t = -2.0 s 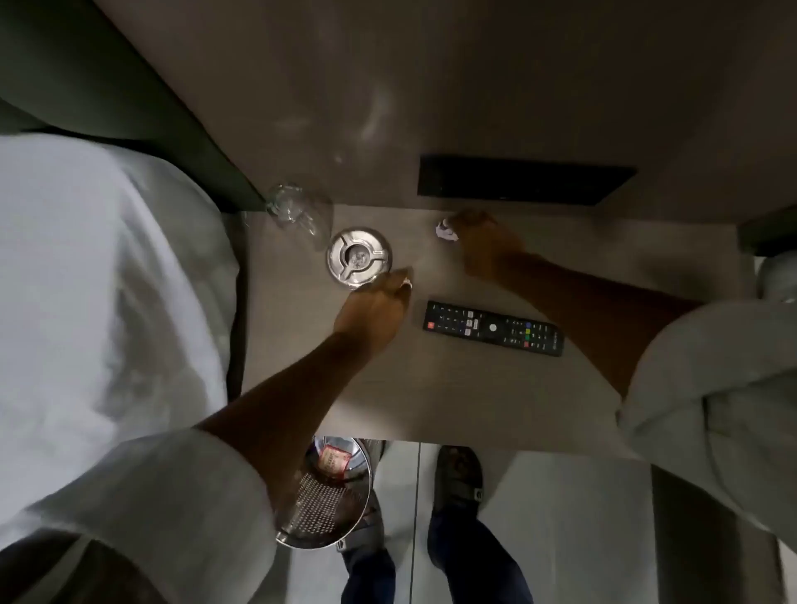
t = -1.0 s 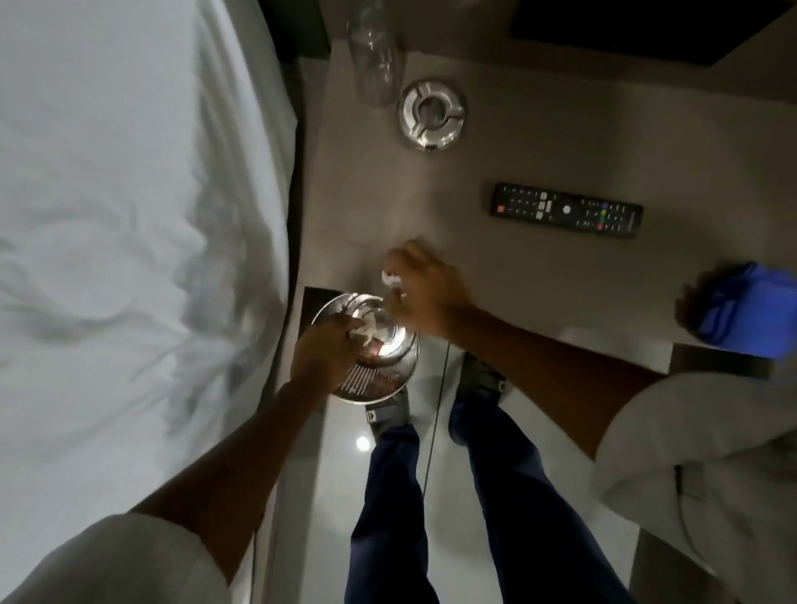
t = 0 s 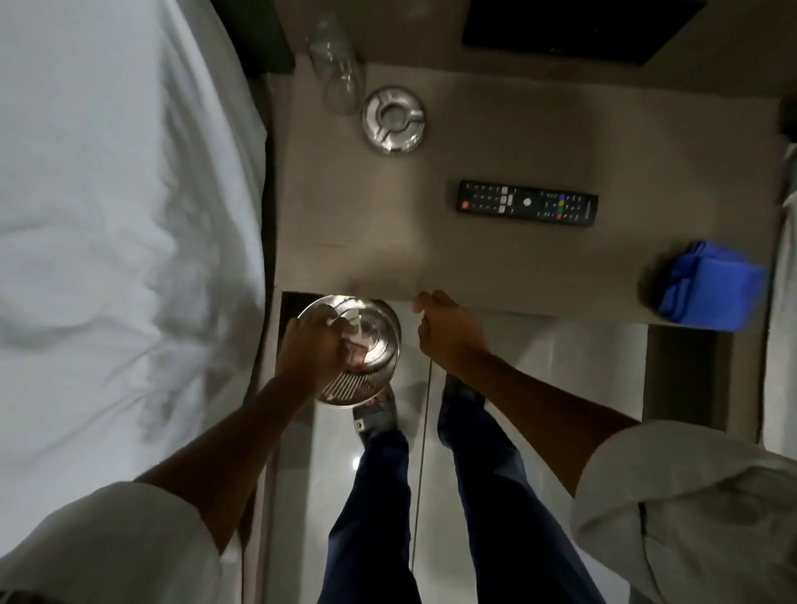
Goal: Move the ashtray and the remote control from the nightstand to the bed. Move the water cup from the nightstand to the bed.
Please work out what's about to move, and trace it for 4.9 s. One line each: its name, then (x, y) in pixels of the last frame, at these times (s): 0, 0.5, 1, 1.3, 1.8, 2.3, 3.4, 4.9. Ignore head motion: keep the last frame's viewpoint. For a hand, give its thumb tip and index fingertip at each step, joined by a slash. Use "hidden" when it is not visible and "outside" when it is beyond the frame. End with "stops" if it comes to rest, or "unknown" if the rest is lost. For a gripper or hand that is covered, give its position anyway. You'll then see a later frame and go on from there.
round metal ashtray: (394, 120) (394, 120) (394, 165) (338, 189) outside outside outside hidden
black remote control: (527, 202) (527, 202) (501, 226) (427, 199) outside outside outside hidden
clear drinking glass: (334, 67) (334, 67) (334, 67) (334, 67) (334, 67) (334, 67) (266, 30) hidden
left hand: (346, 343)/(347, 327) (436, 165)/(392, 100) (412, 198)/(405, 138) (359, 221)/(335, 153) outside outside (206, 71)/(178, 33) (513, 260)/(508, 222)
right hand: (421, 321)/(417, 305) (542, 230)/(534, 177) (517, 249)/(513, 208) (421, 224)/(439, 190) outside (62, 126)/(95, 108) outside (582, 243)/(614, 216)

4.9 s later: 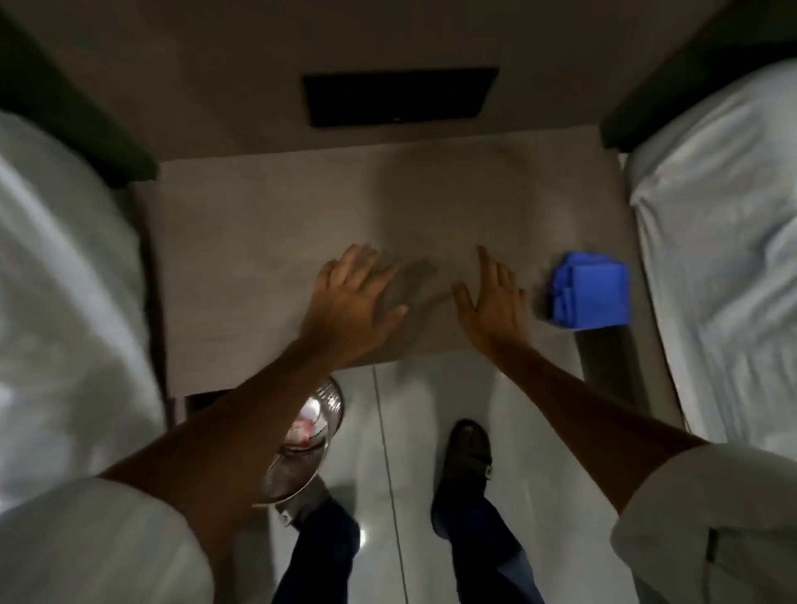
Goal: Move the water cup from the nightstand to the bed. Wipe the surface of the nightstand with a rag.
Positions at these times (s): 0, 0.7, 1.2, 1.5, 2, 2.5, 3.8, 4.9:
blue rag: (590, 291) (544, 287) (577, 250) (540, 226) (568, 165) (498, 225) (401, 304) (439, 176)
left hand: (398, 311)/(387, 275) (425, 290)/(416, 253) (423, 291)/(415, 254) (425, 292)/(415, 256) (425, 290)/(415, 254) (424, 293)/(417, 254) (254, 297)/(233, 264) (253, 302)/(233, 266)
right hand: (457, 281)/(480, 249) (521, 305)/(536, 272) (549, 257)/(567, 229) (518, 240)/(529, 211) (555, 174)/(577, 151) (478, 237)/(488, 206) (383, 319)/(398, 285) (419, 181)/(436, 162)

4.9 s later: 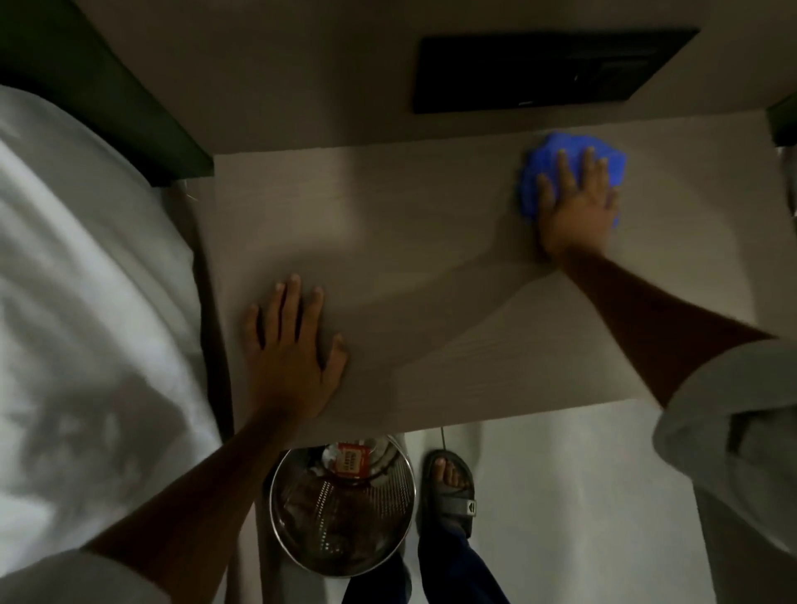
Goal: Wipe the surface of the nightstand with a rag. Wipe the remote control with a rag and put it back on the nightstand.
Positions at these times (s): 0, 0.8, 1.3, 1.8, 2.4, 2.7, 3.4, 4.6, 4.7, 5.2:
black remote control: hidden hidden outside outside outside outside outside (333, 429) (340, 461) (433, 472)
blue rag: (572, 178) (422, 357) (346, 271) (270, 214) (375, 382) (383, 429) (362, 475) outside outside (442, 392)
left hand: (335, 335)/(309, 288) (288, 351)/(265, 313) (307, 367)/(272, 327) (313, 368)/(276, 325) (293, 442)/(260, 376) (66, 596)/(36, 550) outside (337, 463)/(401, 480) (382, 495)/(378, 459) (420, 480)/(448, 448)
right hand: (544, 184)/(564, 159) (385, 374)/(406, 332) (317, 295)/(323, 254) (258, 244)/(247, 206) (361, 454)/(351, 370) (381, 477)/(374, 406) (381, 517)/(370, 432) outside/(432, 595) outside/(523, 571) (468, 453)/(430, 372)

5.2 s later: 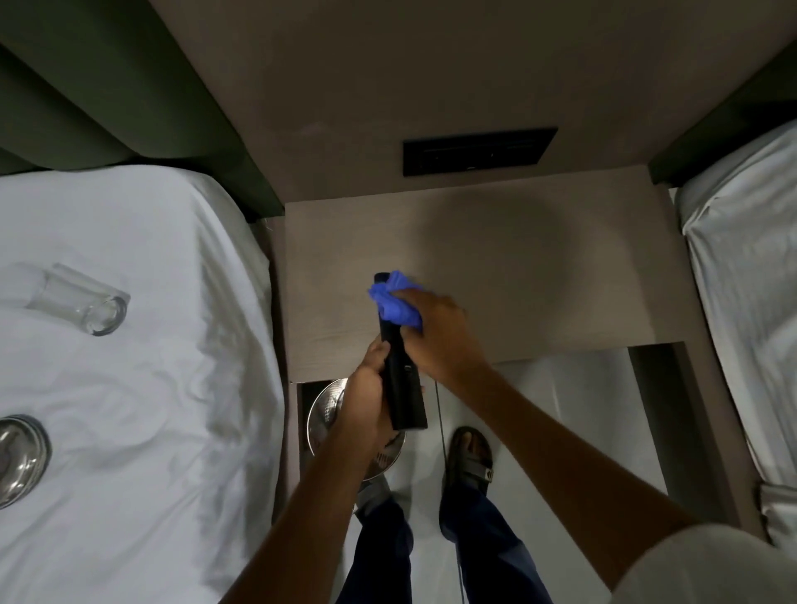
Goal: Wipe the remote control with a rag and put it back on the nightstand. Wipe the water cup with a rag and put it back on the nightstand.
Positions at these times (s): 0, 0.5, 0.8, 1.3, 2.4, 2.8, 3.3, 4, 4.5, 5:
black remote control: (398, 354) (415, 311) (425, 302) (431, 299) (420, 305) stops
clear drinking glass: (81, 300) (81, 300) hidden hidden (170, 278) (283, 295) (300, 309) (334, 276) (347, 239) (311, 218)
blue rag: (396, 299) (489, 331) (503, 319) (506, 326) (248, 320) (302, 260) (314, 257) (387, 298) (392, 277) (421, 260)
left hand: (388, 345)/(405, 340) (430, 324)/(415, 317) (441, 312)/(417, 308) (438, 293)/(392, 288) (187, 270)/(175, 272) (305, 306)/(300, 290) (292, 266)/(325, 275) (340, 288)/(311, 270) (360, 253)/(341, 233) (331, 226)/(296, 211)
right hand: (407, 325)/(392, 292) (487, 340)/(483, 324) (504, 328)/(499, 310) (508, 332)/(503, 311) (245, 315)/(247, 299) (302, 279)/(289, 244) (313, 281)/(297, 236) (400, 276)/(393, 275) (389, 261)/(381, 254) (426, 246)/(419, 234)

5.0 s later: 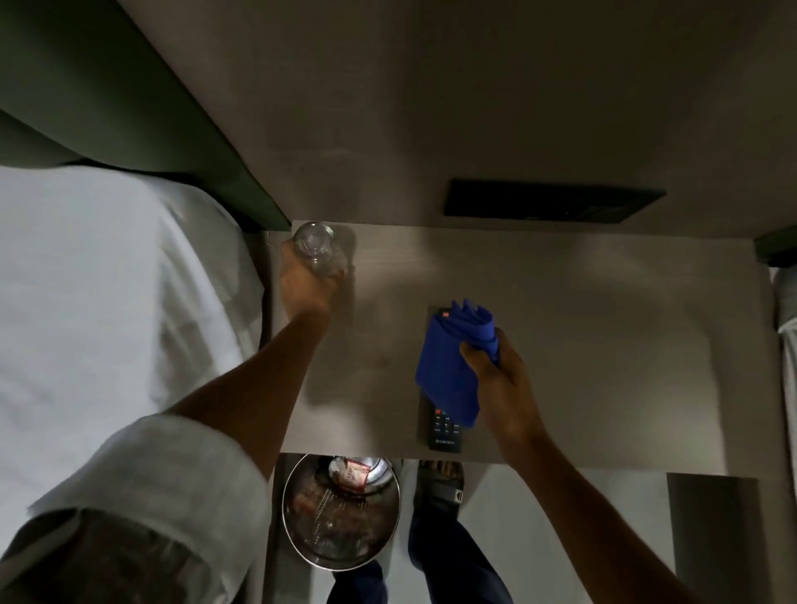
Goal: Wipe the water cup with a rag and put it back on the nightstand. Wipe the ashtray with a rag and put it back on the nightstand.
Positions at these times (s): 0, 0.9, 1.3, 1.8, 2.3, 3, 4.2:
round metal ashtray: hidden hidden outside (103, 482) (182, 432) (418, 309) (431, 261)
blue rag: (456, 359) (241, 472) (151, 532) (137, 478) (202, 475) (468, 359) (730, 427)
left hand: (344, 266)/(302, 241) outside outside (78, 540)/(105, 475) (155, 472)/(203, 426) (396, 321)/(406, 317) (667, 473)/(701, 438)
right hand: (464, 339)/(457, 324) (231, 480)/(239, 434) (149, 540)/(142, 498) (140, 534)/(139, 449) (216, 555)/(174, 495) (466, 398)/(466, 343) (754, 458)/(781, 450)

